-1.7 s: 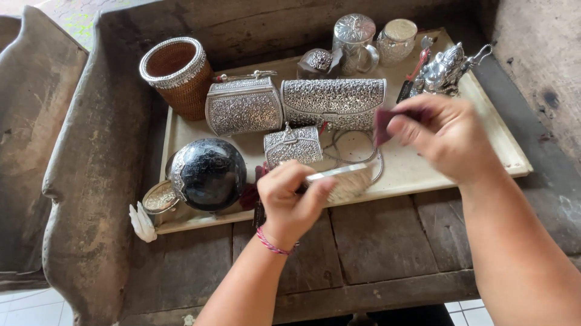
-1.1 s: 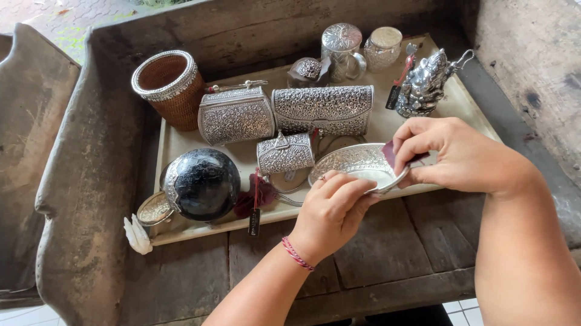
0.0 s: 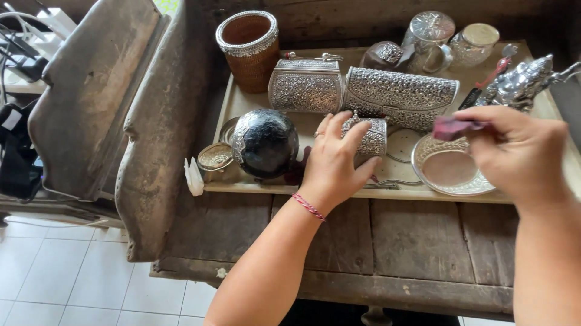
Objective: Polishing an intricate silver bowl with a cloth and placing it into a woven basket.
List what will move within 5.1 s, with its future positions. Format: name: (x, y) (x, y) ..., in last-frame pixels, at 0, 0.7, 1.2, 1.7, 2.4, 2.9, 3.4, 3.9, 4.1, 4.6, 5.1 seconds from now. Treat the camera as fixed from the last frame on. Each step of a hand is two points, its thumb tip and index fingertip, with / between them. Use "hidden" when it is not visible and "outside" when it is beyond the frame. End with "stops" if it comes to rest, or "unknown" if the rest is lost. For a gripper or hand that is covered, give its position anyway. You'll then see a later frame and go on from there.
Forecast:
small maroon polishing cloth: (453, 128) (446, 128) (452, 123) (436, 157) (397, 173) (400, 188) (410, 193) (409, 195) (412, 189) (410, 193) (399, 190)
woven basket with silver rim: (250, 53) (251, 44) (307, 46) (404, 191) (377, 204) (383, 208) (390, 213) (391, 214) (392, 210) stops
left hand: (375, 159)/(368, 125) (257, 59)/(250, 54) (266, 52)/(263, 59) (376, 160)/(368, 170) (367, 171)/(349, 189) (379, 178)/(354, 195) (406, 198)/(361, 203) (412, 201)/(366, 208) (399, 197)/(361, 200) (396, 219)/(362, 204) (393, 212)/(355, 198)
right hand: (471, 122)/(459, 113) (463, 129)/(446, 118) (457, 128)/(447, 116) (446, 173)/(453, 151) (398, 191)/(401, 176) (433, 201)/(410, 196) (391, 207)/(398, 191) (407, 233)/(394, 190) (409, 211)/(407, 191) (406, 216)/(417, 200) (390, 212)/(410, 190)

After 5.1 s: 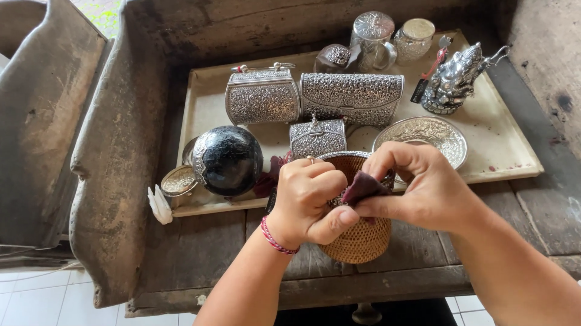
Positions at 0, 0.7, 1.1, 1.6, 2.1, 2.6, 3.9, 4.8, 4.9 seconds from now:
small maroon polishing cloth: (363, 188) (392, 183) (383, 180) (390, 199) (402, 187) (401, 185) (363, 203) stops
left hand: (355, 215)/(322, 204) (344, 204)/(309, 198) (337, 199)/(309, 194) (352, 189)/(338, 203) (348, 186)/(321, 205) (348, 186)/(318, 203) (349, 204)/(318, 199) (367, 233)/(325, 205) (363, 229)/(324, 205)
right hand: (358, 211)/(373, 188) (385, 201)/(374, 181) (375, 202)/(372, 183) (382, 225)/(384, 198) (394, 205)/(383, 186) (390, 204)/(383, 188) (372, 216)/(405, 207) (361, 217)/(375, 201) (369, 213)/(376, 193)

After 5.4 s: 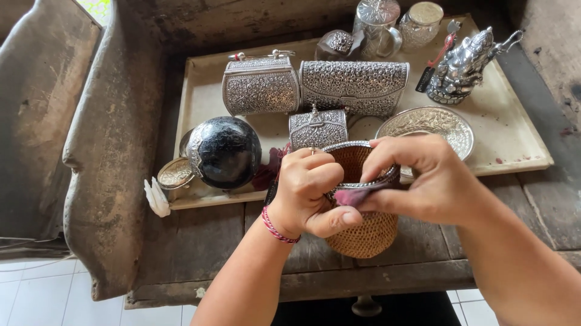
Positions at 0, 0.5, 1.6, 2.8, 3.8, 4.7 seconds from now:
small maroon polishing cloth: (354, 197) (358, 199) (379, 180) (360, 206) (359, 183) (366, 186)
woven basket with silver rim: (360, 203) (360, 203) (338, 200) (336, 204) (341, 201) (342, 204)
left hand: (357, 218)/(317, 195) (358, 216)/(319, 195) (339, 174)/(309, 187) (354, 194)/(325, 190) (343, 187)/(309, 187) (345, 164)/(316, 185)
right hand: (359, 210)/(364, 188) (359, 211)/(356, 191) (379, 186)/(377, 166) (355, 205)/(346, 171) (359, 198)/(354, 177) (360, 202)/(371, 189)

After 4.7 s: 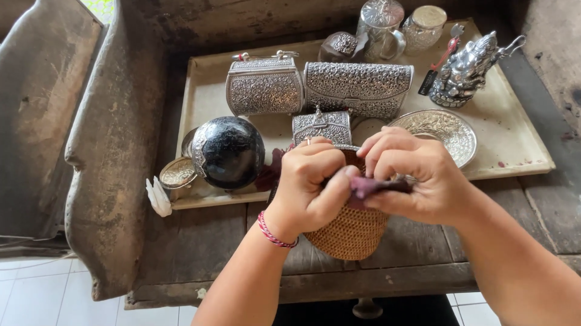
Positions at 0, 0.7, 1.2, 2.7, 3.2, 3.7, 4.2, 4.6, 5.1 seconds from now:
small maroon polishing cloth: (370, 187) (360, 199) (359, 202) (394, 197) (388, 194) (399, 194) (383, 188) (364, 191) (387, 178)
left hand: (350, 166)/(321, 187) (347, 172)/(314, 190) (350, 175)/(320, 193) (347, 175)/(317, 193) (342, 173)/(313, 191) (339, 175)/(310, 189) (339, 173)/(309, 189) (340, 176)/(315, 191) (333, 163)/(333, 177)
right hand: (365, 204)/(375, 191) (362, 213)/(361, 201) (358, 210)/(361, 198) (390, 201)/(384, 189) (387, 197)/(383, 182) (395, 194)/(381, 166) (390, 200)/(378, 170) (376, 209)/(365, 183) (392, 191)/(383, 178)

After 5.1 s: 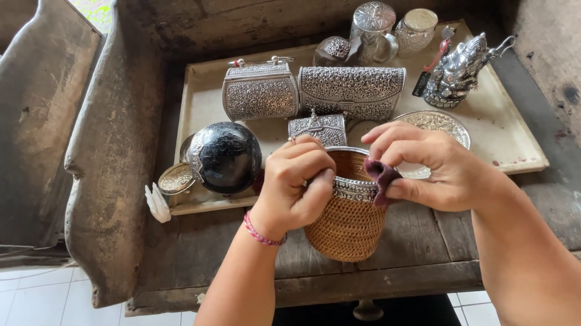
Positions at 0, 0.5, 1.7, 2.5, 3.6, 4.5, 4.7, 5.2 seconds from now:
small maroon polishing cloth: (382, 179) (357, 197) (380, 191) (372, 197) (356, 179) (379, 186) (359, 178) (367, 182)
left hand: (328, 166)/(329, 180) (342, 177)/(321, 198) (333, 170)/(308, 191) (328, 173)/(307, 193) (342, 166)/(330, 191) (343, 173)/(313, 195) (343, 175)/(320, 194) (348, 177)/(309, 193)
right hand: (387, 192)/(378, 180) (360, 216)/(363, 195) (383, 200)/(378, 182) (376, 212)/(366, 177) (350, 199)/(350, 182) (384, 195)/(372, 187) (366, 195)/(356, 179) (375, 186)/(365, 170)

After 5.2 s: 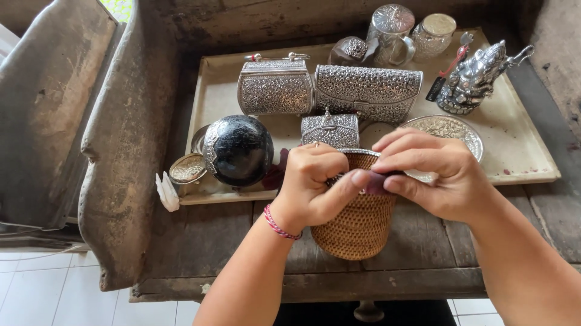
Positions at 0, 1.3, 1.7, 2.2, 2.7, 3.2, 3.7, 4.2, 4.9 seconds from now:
small maroon polishing cloth: (379, 182) (397, 177) (381, 185) (377, 189) (378, 190) (376, 195) stops
left hand: (364, 175)/(322, 189) (360, 182)/(321, 190) (369, 189)/(329, 193) (372, 198)/(329, 195) (377, 203)/(338, 197) (375, 205)/(334, 198) (376, 212)/(337, 198) stops
right hand: (387, 186)/(378, 169) (401, 184)/(387, 168) (383, 197)/(371, 182) (369, 208)/(367, 190) (372, 205)/(368, 191) (371, 206)/(360, 192) (370, 212)/(360, 195) (375, 206)/(360, 193) (383, 210)/(368, 192)

